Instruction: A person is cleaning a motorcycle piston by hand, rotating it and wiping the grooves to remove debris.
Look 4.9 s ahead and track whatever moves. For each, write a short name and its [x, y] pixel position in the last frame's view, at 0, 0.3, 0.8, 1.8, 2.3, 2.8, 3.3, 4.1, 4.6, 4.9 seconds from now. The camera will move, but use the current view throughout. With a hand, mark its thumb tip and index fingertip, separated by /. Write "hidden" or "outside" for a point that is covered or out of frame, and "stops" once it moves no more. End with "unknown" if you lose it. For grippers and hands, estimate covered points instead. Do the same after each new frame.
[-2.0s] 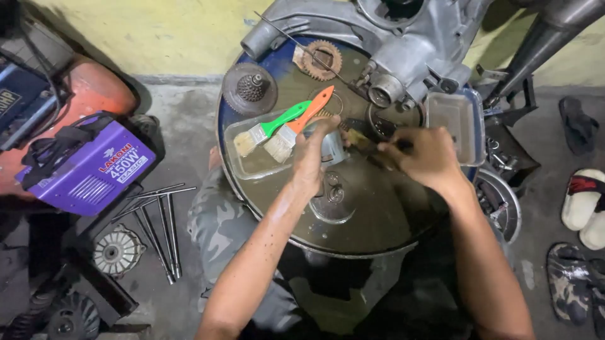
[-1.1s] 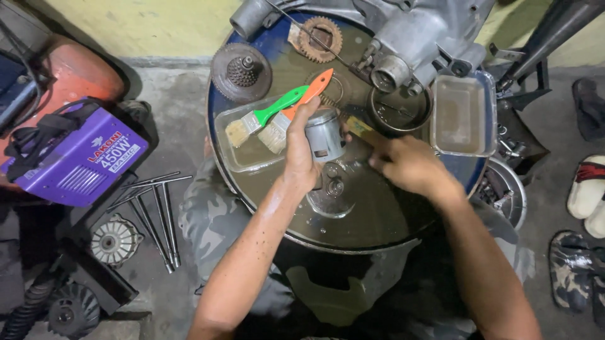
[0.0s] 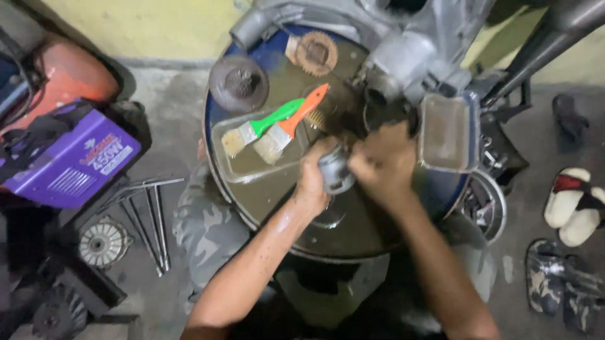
silver motorcycle piston: [335, 171] [332, 168] [326, 162] [335, 168] [338, 171] stops
left hand: [332, 138]/[344, 145] [327, 137]/[338, 144] [318, 130]/[332, 139] [336, 134]/[344, 145] [334, 141]/[340, 151] [328, 147]/[332, 153] [337, 143]/[345, 154] [332, 147]/[339, 154] [342, 146]/[349, 157] [330, 138]/[343, 151]
right hand: [358, 143]/[369, 167] [358, 139]/[367, 163] [348, 138]/[353, 154] [374, 124]/[378, 151] [372, 133]/[378, 159] [371, 133]/[371, 156] [375, 128]/[381, 158] [371, 136]/[376, 165] [386, 128]/[386, 159] [368, 134]/[375, 169]

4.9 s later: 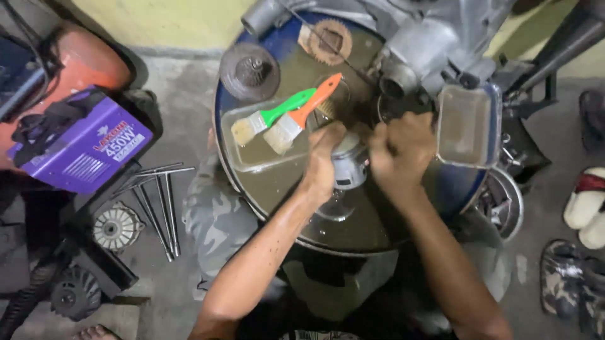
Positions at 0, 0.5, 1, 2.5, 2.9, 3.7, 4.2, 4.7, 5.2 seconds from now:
silver motorcycle piston: [349, 162] [327, 135] [331, 123] [351, 157] [343, 153] [345, 158] [338, 156] stops
small black-handled wire brush: [391, 149] [377, 144] [392, 155] [396, 127] [392, 134] [396, 132] [379, 154] [396, 145] [404, 141]
left hand: [341, 126]/[354, 141] [313, 97]/[344, 119] [357, 137]/[339, 101] [353, 119]/[360, 128] [337, 120]/[351, 125] [335, 127]/[350, 127] [330, 128]/[346, 128] stops
right hand: [381, 122]/[387, 159] [370, 144]/[375, 142] [372, 166]/[377, 169] [383, 115]/[386, 140] [375, 121]/[377, 151] [372, 132]/[384, 153] [364, 136]/[369, 168] [373, 140]/[374, 165] [377, 131]/[382, 155]

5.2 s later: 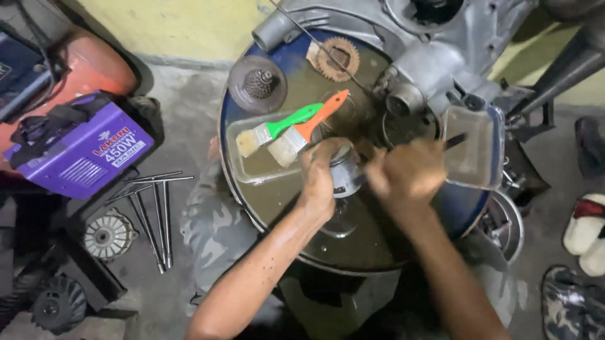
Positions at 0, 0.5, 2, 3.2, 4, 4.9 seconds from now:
silver motorcycle piston: [343, 171] [346, 172] [357, 173] [355, 174] stops
small black-handled wire brush: [412, 161] [420, 159] [417, 151] [405, 159] [400, 164] [403, 158]
left hand: [337, 141]/[354, 143] [343, 138]/[358, 145] [349, 143]/[365, 147] [343, 139]/[360, 147] [339, 148]/[361, 154] [340, 151]/[364, 155]
right hand: [385, 149]/[389, 173] [390, 141]/[393, 176] [403, 138]/[403, 169] [395, 142]/[395, 171] [386, 152]/[393, 188] [398, 141]/[394, 174]

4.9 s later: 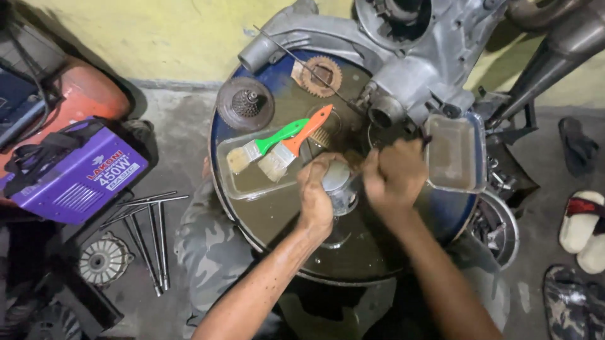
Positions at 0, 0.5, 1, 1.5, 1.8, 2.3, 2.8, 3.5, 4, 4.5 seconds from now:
silver motorcycle piston: [339, 187] [336, 183] [336, 182] [335, 157] [336, 155] [326, 169] [347, 186] [339, 187] [337, 194] [334, 188]
small black-handled wire brush: [385, 165] [372, 179] [395, 155] [405, 158] [385, 183] [395, 197] [399, 162] [395, 156] [383, 179] [389, 164]
left hand: [326, 162]/[348, 164] [339, 164]/[349, 161] [324, 152]/[344, 154] [357, 173]/[340, 136] [343, 139]/[344, 144] [311, 138]/[343, 146] [336, 160]/[364, 163] [329, 160]/[348, 166] [323, 166]/[337, 171] [319, 159]/[333, 168]
right hand: [378, 149]/[377, 181] [354, 164]/[360, 199] [378, 137]/[382, 169] [395, 152]/[397, 154] [368, 190]/[370, 188] [384, 200]/[391, 199] [384, 148]/[386, 177] [365, 148]/[373, 177] [380, 141]/[380, 164] [368, 154]/[372, 185]

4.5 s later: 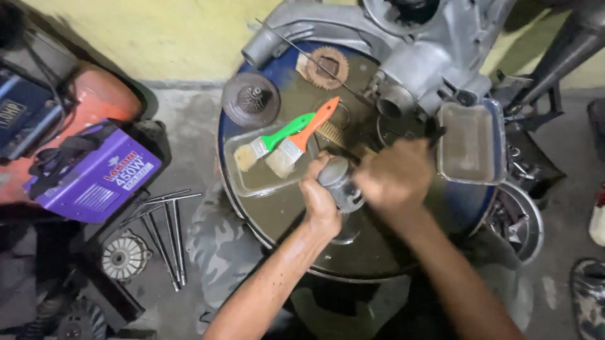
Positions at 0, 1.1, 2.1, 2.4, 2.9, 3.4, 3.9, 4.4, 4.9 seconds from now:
silver motorcycle piston: [339, 184] [352, 188] [353, 187] [353, 185] [350, 190] [350, 188] [350, 191] [342, 183] [334, 173]
small black-handled wire brush: [396, 159] [402, 155] [407, 152] [406, 158] [405, 154] [402, 159] [410, 160] [410, 159] [391, 173]
left hand: [324, 155]/[338, 164] [339, 158]/[358, 161] [348, 159]/[369, 165] [343, 159]/[362, 162] [340, 160]/[364, 166] [340, 161]/[363, 165] [339, 161]/[363, 169] [321, 135]/[357, 159] [318, 135]/[349, 152]
right hand: [374, 149]/[379, 181] [383, 141]/[388, 172] [391, 137]/[392, 173] [387, 144]/[389, 176] [389, 138]/[391, 174] [379, 145]/[388, 174] [390, 148]/[394, 186] [393, 143]/[401, 159] [371, 173]/[376, 178]

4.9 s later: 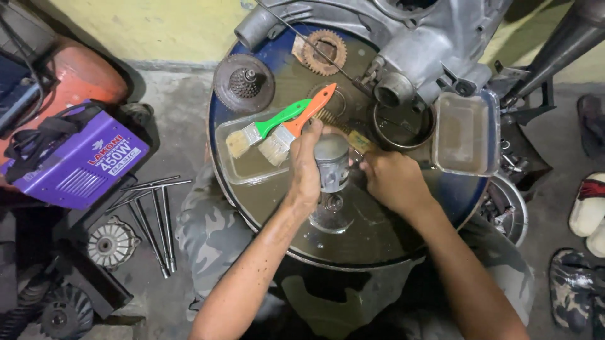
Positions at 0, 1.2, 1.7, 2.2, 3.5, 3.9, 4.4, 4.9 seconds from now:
small black-handled wire brush: [388, 164] [383, 159] [380, 156] [375, 158] [379, 161] [396, 147] [398, 148] [392, 150]
left hand: [317, 122]/[348, 141] [343, 145]/[354, 146] [323, 138]/[343, 144] [318, 141]/[342, 143] [329, 140]/[354, 148] [321, 139]/[351, 148] stops
right hand: [368, 164]/[373, 169] [348, 172]/[357, 178] [348, 168]/[354, 177] [340, 171]/[349, 172] [353, 172]/[364, 180] [372, 148]/[382, 159] [376, 147]/[386, 161] [369, 155]/[379, 161]

